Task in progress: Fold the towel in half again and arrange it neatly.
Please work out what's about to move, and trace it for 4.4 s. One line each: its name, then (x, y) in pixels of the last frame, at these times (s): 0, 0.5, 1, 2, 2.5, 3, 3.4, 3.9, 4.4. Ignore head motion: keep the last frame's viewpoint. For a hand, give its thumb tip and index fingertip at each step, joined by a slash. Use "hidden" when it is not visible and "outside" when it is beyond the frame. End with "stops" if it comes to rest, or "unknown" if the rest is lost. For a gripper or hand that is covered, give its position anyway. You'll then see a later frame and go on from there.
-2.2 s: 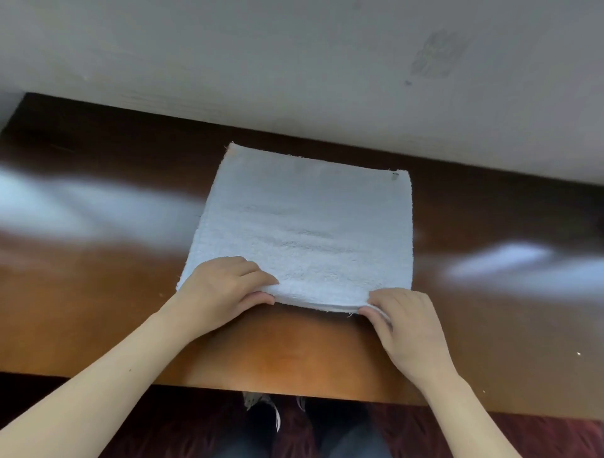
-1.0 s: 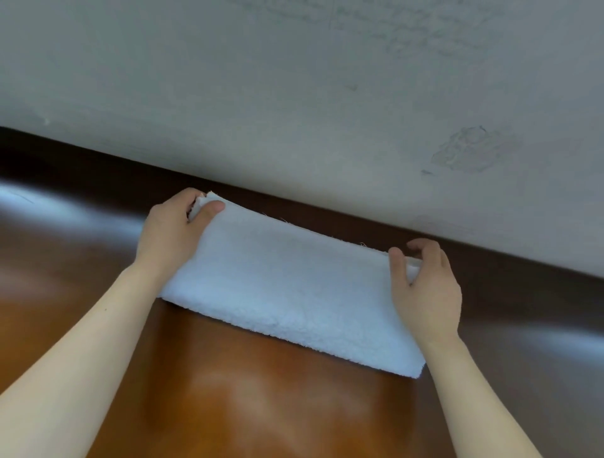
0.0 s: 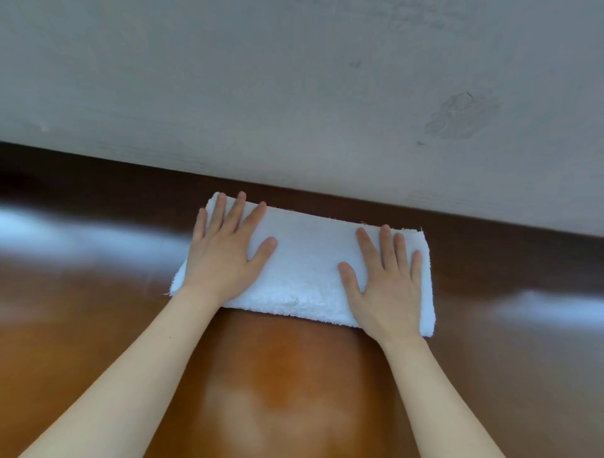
fluffy white towel: (307, 267) (314, 260) (308, 268) (162, 227) (178, 229) (176, 226) (175, 224) (163, 195) (163, 195)
left hand: (270, 236)/(257, 201) (265, 247)/(260, 211) (235, 229)/(220, 206) outside outside (26, 196)/(36, 158) (28, 203)/(28, 162) (48, 218)/(70, 164) outside
right hand: (347, 262)/(366, 230) (371, 278)/(388, 245) (371, 264)/(387, 240) (119, 194)/(151, 174) (129, 192)/(167, 173) (77, 200)/(101, 167) (96, 201)/(126, 166) (142, 230)/(185, 191) outside

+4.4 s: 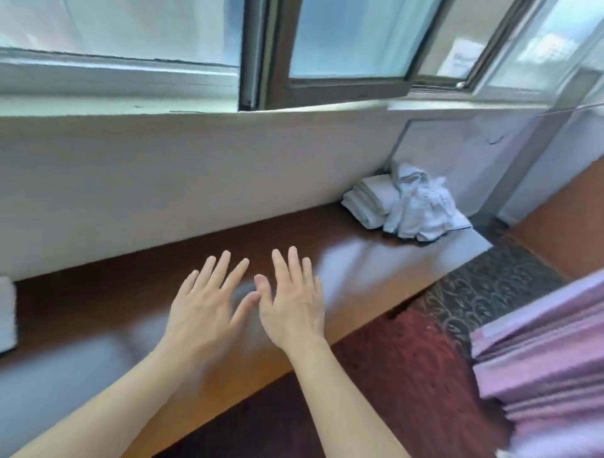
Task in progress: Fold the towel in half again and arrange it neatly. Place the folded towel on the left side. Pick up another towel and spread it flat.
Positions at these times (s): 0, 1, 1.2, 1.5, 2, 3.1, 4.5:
white towel with small tag: (427, 206) (427, 206) (427, 206) (430, 211) (427, 217) (386, 242) (203, 315)
left hand: (256, 291)/(243, 262) (450, 204)/(427, 195) (462, 195)/(443, 185) (463, 189)/(450, 183) (450, 187)/(434, 179) (432, 186)/(399, 211) (111, 279)/(107, 293)
right hand: (262, 276)/(278, 247) (459, 213)/(465, 204) (460, 197)/(459, 192) (449, 197)/(446, 189) (450, 184)/(447, 186) (415, 174)/(415, 178) (209, 274)/(215, 277)

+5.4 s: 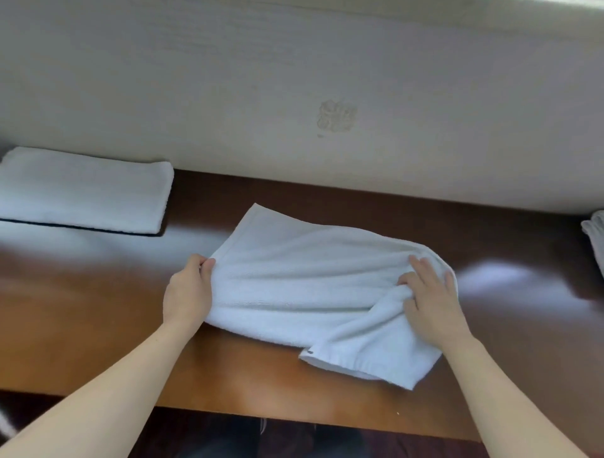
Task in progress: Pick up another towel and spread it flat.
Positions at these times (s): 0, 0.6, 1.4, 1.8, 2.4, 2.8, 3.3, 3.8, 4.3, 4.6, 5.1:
white towel with small tag: (326, 293) (313, 290) (328, 289) (341, 273) (425, 289) (426, 284) (427, 272) (419, 278) (408, 277) (403, 285) (395, 297)
left hand: (207, 257)/(207, 271) (368, 285)/(372, 260) (376, 272)/(367, 247) (498, 311)/(486, 302) (544, 252)/(515, 252) (536, 231)/(520, 221) (543, 264)/(535, 243) (546, 294)/(548, 263) (530, 274)/(529, 239) (497, 272)/(490, 244) (412, 247)/(401, 218)
right hand: (412, 297)/(400, 286) (361, 313)/(380, 284) (444, 310)/(441, 276) (475, 344)/(479, 353) (578, 291)/(598, 278) (553, 326)/(557, 332) (566, 318)/(577, 316) (528, 328)/(555, 315) (511, 322)/(535, 305) (501, 293)/(522, 272) (469, 305)/(489, 281)

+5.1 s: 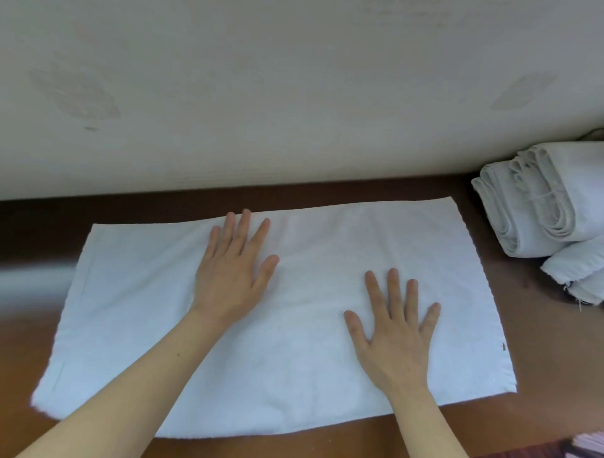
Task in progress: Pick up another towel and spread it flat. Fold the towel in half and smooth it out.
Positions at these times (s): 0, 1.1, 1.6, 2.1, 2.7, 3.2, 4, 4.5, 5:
white towel with small tag: (274, 316) (272, 311) (309, 298) (323, 296) (292, 316) (246, 320) (191, 310) (185, 312) (169, 315)
left hand: (272, 255)/(262, 219) (387, 295)/(384, 250) (464, 297)/(465, 256) (464, 238)/(487, 228) (447, 236)/(435, 231) (309, 214)/(289, 179) (73, 240)/(68, 205) (48, 257)/(41, 237) outside
right hand: (352, 311)/(376, 275) (419, 317)/(444, 288) (485, 329)/(506, 317) (489, 324)/(503, 332) (445, 301)/(449, 317) (290, 313)/(304, 330) (0, 379)/(43, 389) outside/(46, 407) (11, 396)/(46, 402)

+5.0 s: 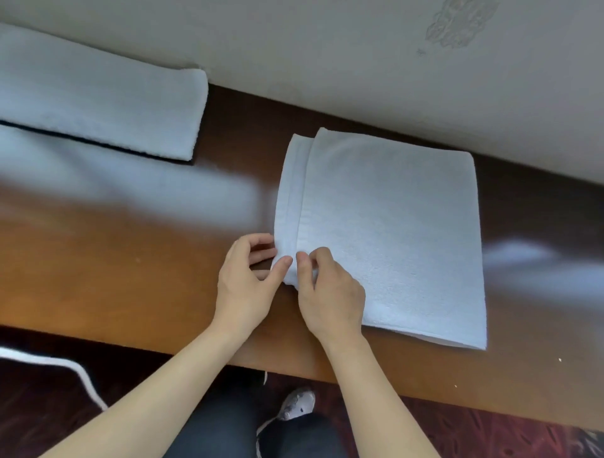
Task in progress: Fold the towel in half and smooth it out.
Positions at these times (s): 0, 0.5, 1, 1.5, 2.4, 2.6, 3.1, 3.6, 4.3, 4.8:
white towel with small tag: (385, 236) (386, 239) (384, 242) (383, 247) (361, 237) (358, 235) (359, 235) (357, 233) (356, 230) (339, 239)
left hand: (287, 255)/(271, 236) (300, 280)/(280, 254) (279, 281)/(270, 261) (295, 163)/(292, 162) (273, 139)/(272, 142) (267, 137)/(269, 139) (269, 141)/(269, 140) (262, 142)/(259, 142) (263, 130)/(264, 131) (234, 154)/(235, 154)
right hand: (301, 254)/(309, 268) (318, 259)/(319, 283) (329, 255)/(321, 280) (331, 265)/(322, 292) (271, 291)/(299, 289) (293, 296)/(299, 299) (267, 314)/(274, 311) (268, 361)/(278, 344) (297, 330)/(288, 331) (273, 359)/(258, 362)

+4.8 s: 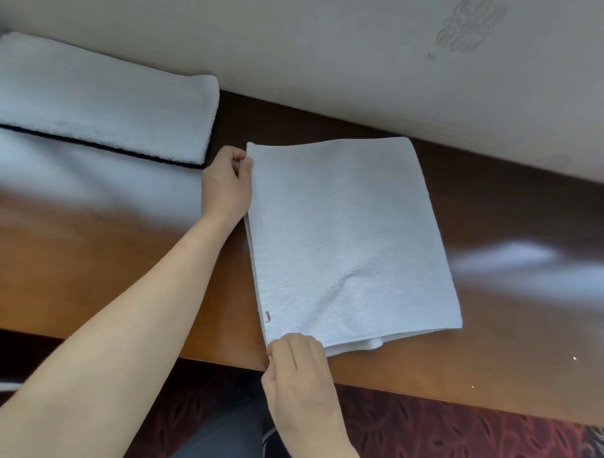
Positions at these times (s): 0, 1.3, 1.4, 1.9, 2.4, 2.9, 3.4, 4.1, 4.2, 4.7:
white towel with small tag: (349, 241) (341, 227) (341, 225) (345, 230) (349, 226) (344, 223) (361, 230) (365, 236) stops
left hand: (246, 157)/(247, 157) (268, 124)/(272, 110) (274, 121)/(272, 106) (283, 124)/(279, 107) (291, 127)/(284, 115) (459, 209)/(464, 208) (454, 215)/(436, 209) (444, 201)/(451, 213) (447, 196)/(458, 211) (425, 228)/(434, 195)
right hand: (289, 361)/(275, 364) (444, 244)/(453, 255) (436, 233)/(446, 247) (447, 159)/(449, 171) (444, 179)/(460, 180) (443, 265)/(443, 287) (458, 283)/(452, 305) (457, 281)/(465, 298) (459, 283)/(465, 308) (448, 284)/(476, 282)

